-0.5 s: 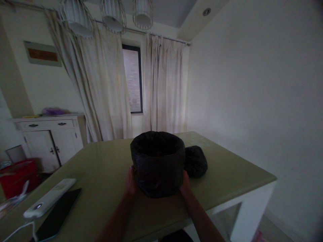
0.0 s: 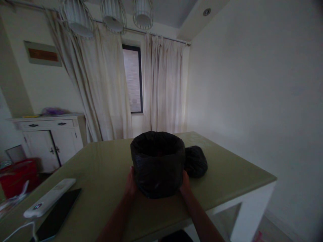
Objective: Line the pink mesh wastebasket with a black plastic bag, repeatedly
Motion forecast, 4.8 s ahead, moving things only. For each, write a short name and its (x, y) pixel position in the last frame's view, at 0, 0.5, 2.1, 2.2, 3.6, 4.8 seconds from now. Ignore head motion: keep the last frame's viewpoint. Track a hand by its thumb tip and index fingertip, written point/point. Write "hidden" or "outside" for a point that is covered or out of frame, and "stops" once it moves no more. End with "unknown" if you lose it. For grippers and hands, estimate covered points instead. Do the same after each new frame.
black plastic bag: (158, 165) (158, 165) (158, 165) (158, 165) (158, 165) (156, 158)
right hand: (174, 171)/(173, 173) (174, 172)/(173, 173) (175, 172)/(173, 173) (175, 172)/(173, 173) (174, 171)/(173, 173) (180, 137)/(180, 138)

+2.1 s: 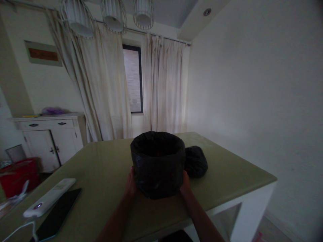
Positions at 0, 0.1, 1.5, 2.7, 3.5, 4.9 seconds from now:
black plastic bag: (158, 165) (158, 165) (158, 165) (157, 158) (153, 140) hidden
right hand: (175, 172)/(173, 173) (175, 172)/(173, 173) (174, 171)/(173, 173) (180, 137)/(180, 138) (150, 106)/(152, 108) (191, 155)/(190, 152)

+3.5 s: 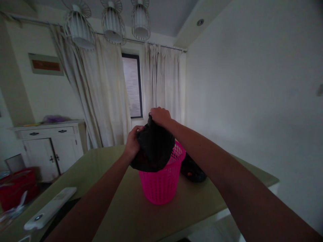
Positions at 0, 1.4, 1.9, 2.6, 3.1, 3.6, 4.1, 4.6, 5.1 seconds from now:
black plastic bag: (153, 147) hidden (97, 174) stops
black plastic bag with trash: (193, 169) (201, 163) (184, 110) (161, 152) (161, 152) (163, 158) (173, 154) (168, 155) (167, 156)
pink mesh wastebasket: (160, 177) (160, 177) (160, 170) (170, 175) stops
right hand: (150, 112)/(151, 114) (192, 158)/(191, 156) (190, 92)/(185, 94) (159, 142)/(156, 140) (166, 132)/(161, 134) (162, 140)/(161, 135) (179, 138)/(177, 139) (171, 141)/(163, 139) (168, 146)/(167, 144)

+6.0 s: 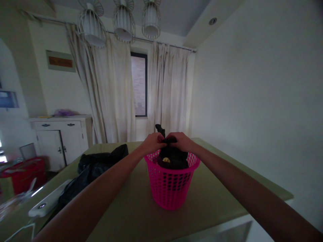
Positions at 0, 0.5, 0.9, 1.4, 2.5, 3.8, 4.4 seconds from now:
left hand: (164, 145)/(163, 142) (162, 144)/(161, 141) (158, 142)/(159, 141) (157, 141)/(158, 141) (156, 138)/(154, 141) (157, 141)/(160, 140) (148, 141)/(153, 139)
right hand: (169, 145)/(166, 142) (175, 144)/(169, 143) (175, 147)/(170, 148) (177, 145)/(171, 145) (174, 138)/(170, 137) (169, 145)/(167, 136) (179, 132)/(177, 135)

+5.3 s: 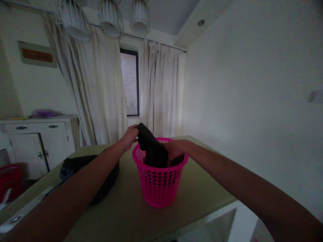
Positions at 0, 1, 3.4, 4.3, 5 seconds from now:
black plastic bag with trash: (157, 153) (161, 163) (158, 172) (159, 173) (155, 170)
pink mesh wastebasket: (160, 174) (160, 174) (158, 208) (158, 210) (151, 203)
left hand: (141, 131)/(144, 129) (130, 168)/(134, 169) (136, 170)/(136, 171) (137, 182)/(134, 168) (137, 179)/(135, 172)
right hand: (166, 168)/(161, 157) (198, 162)/(191, 163) unknown

